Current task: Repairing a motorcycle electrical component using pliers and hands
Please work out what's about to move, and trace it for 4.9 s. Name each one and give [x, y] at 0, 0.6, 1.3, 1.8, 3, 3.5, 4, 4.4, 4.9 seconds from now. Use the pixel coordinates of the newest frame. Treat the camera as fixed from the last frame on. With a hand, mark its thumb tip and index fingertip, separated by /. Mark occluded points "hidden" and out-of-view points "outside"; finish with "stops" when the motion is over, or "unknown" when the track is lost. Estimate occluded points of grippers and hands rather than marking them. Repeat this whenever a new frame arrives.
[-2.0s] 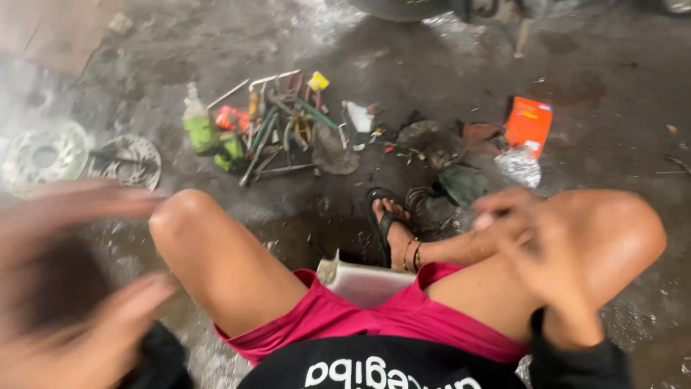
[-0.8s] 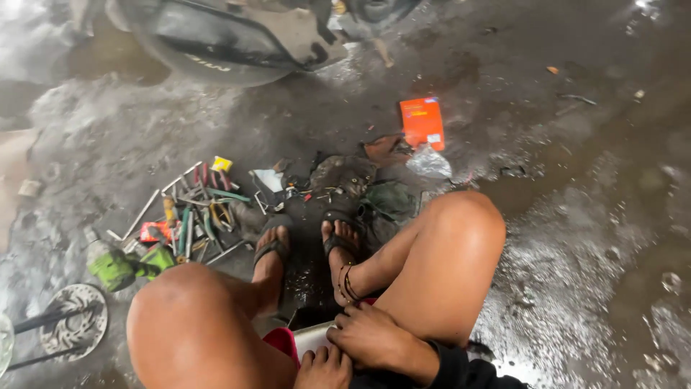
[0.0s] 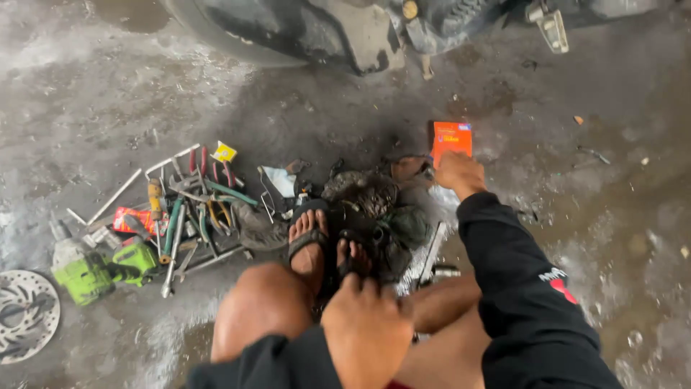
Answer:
cylindrical metal starter relay with black cap and wires: [429, 171] [416, 155] [212, 250] [95, 302] [17, 326] [39, 377] [64, 364] [84, 351] [89, 342]
left hand: [403, 312]/[399, 314] [414, 314]/[392, 312] [180, 374]/[154, 322] outside/[33, 356] outside outside outside outside/[3, 381] outside
right hand: [439, 172]/[445, 167] [420, 152]/[427, 161] [204, 286]/[246, 291] [12, 342]/[64, 331] outside outside outside [2, 380]/[9, 368] [20, 370]/[31, 351]

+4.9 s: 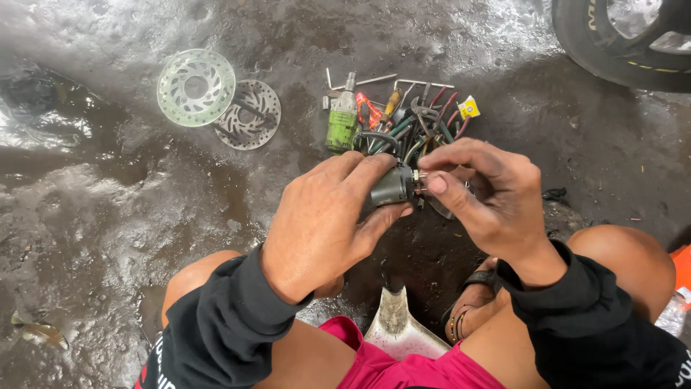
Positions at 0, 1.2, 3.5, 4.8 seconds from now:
cylindrical metal starter relay with black cap and wires: [393, 185] [401, 180] hidden outside
left hand: [407, 211]/[393, 167] [378, 204]/[402, 156] outside/[556, 382] outside

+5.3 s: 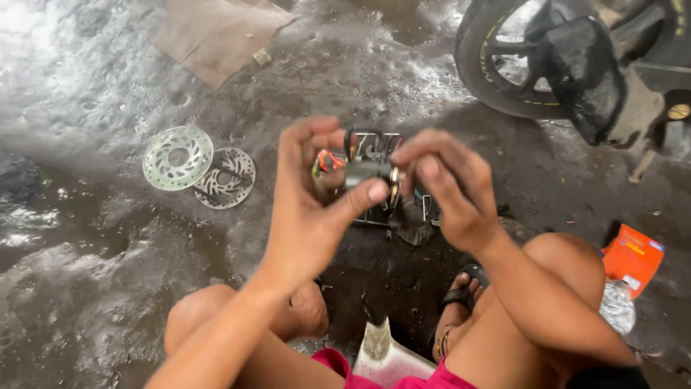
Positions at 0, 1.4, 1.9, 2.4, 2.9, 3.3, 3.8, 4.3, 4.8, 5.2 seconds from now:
cylindrical metal starter relay with black cap and wires: [368, 176] [368, 174] [362, 177] [359, 182] [363, 185] [382, 192] [384, 184] [381, 191] stops
left hand: [380, 187]/[334, 127] [372, 185]/[363, 149] [362, 189]/[356, 157] [365, 189]/[358, 161] [370, 198]/[365, 166] [394, 210]/[378, 178] [397, 203]/[385, 171] [392, 216]/[384, 180] [391, 215]/[386, 184] [397, 219]/[386, 182]
right hand: [428, 165]/[400, 162] [395, 172]/[395, 174] [387, 170]/[384, 166] [380, 191]/[383, 165] [391, 180]/[386, 169] [417, 163]/[389, 172] [435, 155]/[404, 166] [440, 146]/[411, 182] [444, 170]/[408, 195] [441, 154]/[408, 184]

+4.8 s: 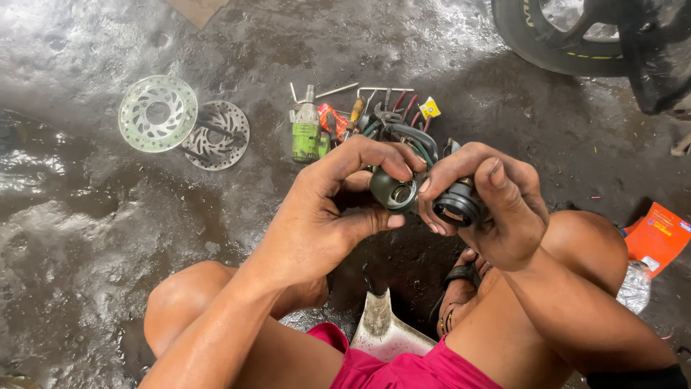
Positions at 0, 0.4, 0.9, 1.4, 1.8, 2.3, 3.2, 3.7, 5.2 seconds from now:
cylindrical metal starter relay with black cap and wires: [396, 190] [397, 192] [394, 184] [391, 182] [390, 185] [385, 198] [386, 205] [389, 204] [397, 203]
left hand: [408, 219]/[405, 180] [417, 228]/[405, 177] [414, 211]/[404, 166] [403, 210]/[396, 171] [399, 214]/[392, 173] [393, 216]/[405, 186] [371, 222]/[406, 191] [387, 222]/[407, 187] [393, 224]/[407, 180]
right hand: [489, 165]/[432, 191] [487, 142]/[433, 177] [495, 129]/[433, 167] [442, 216]/[481, 153] [463, 207]/[474, 158] [444, 259]/[463, 209] [454, 272]/[472, 220] [460, 271]/[475, 219] [413, 219]/[422, 199]

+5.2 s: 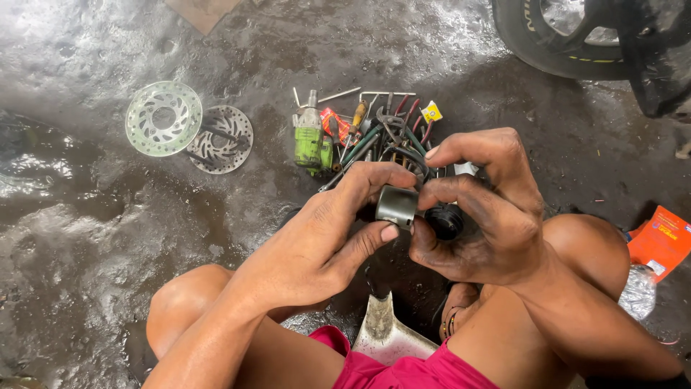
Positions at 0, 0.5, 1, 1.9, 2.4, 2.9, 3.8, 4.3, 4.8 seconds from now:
cylindrical metal starter relay with black cap and wires: [397, 206] [399, 203] [406, 204] [398, 204] [369, 178] [374, 202] [392, 212] [370, 182] [257, 138]
left hand: [393, 227]/[407, 183] [396, 218]/[408, 181] [403, 217]/[415, 186] [391, 203]/[414, 185] [351, 178]/[379, 151] [358, 184]/[391, 186] [392, 228]/[406, 187] [362, 190]/[381, 158] [232, 137]/[266, 107]
right hand: [413, 221]/[423, 202] [418, 211]/[425, 191] [426, 209]/[433, 196] [422, 205]/[428, 202] [428, 218]/[445, 219] [407, 220]/[408, 209] [414, 214]/[415, 206] [422, 217]/[419, 187] [399, 129]/[392, 118]

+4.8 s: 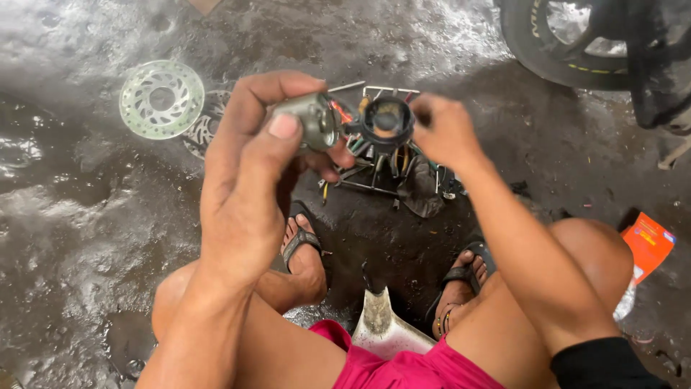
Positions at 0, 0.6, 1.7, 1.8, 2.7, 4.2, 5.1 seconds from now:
cylindrical metal starter relay with black cap and wires: [309, 122] [259, 132] [285, 125] [284, 128] [305, 119] [317, 126] [311, 128]
green-handled long-nose pliers: [424, 135] [415, 136] [487, 12] outside [408, 154] [406, 160] [412, 166]
left hand: [288, 119]/[316, 91] [287, 137]/[280, 111] [317, 143]/[279, 92] [323, 144]/[286, 93] [330, 128]/[296, 102] [328, 139]/[310, 133] [361, 120]/[317, 132]
right hand: [411, 126]/[404, 114] [417, 171]/[412, 148] [473, 62]/[483, 48] [490, 62]/[502, 45] [448, 170]/[445, 172] [446, 185]/[444, 180] [453, 202]/[427, 205]

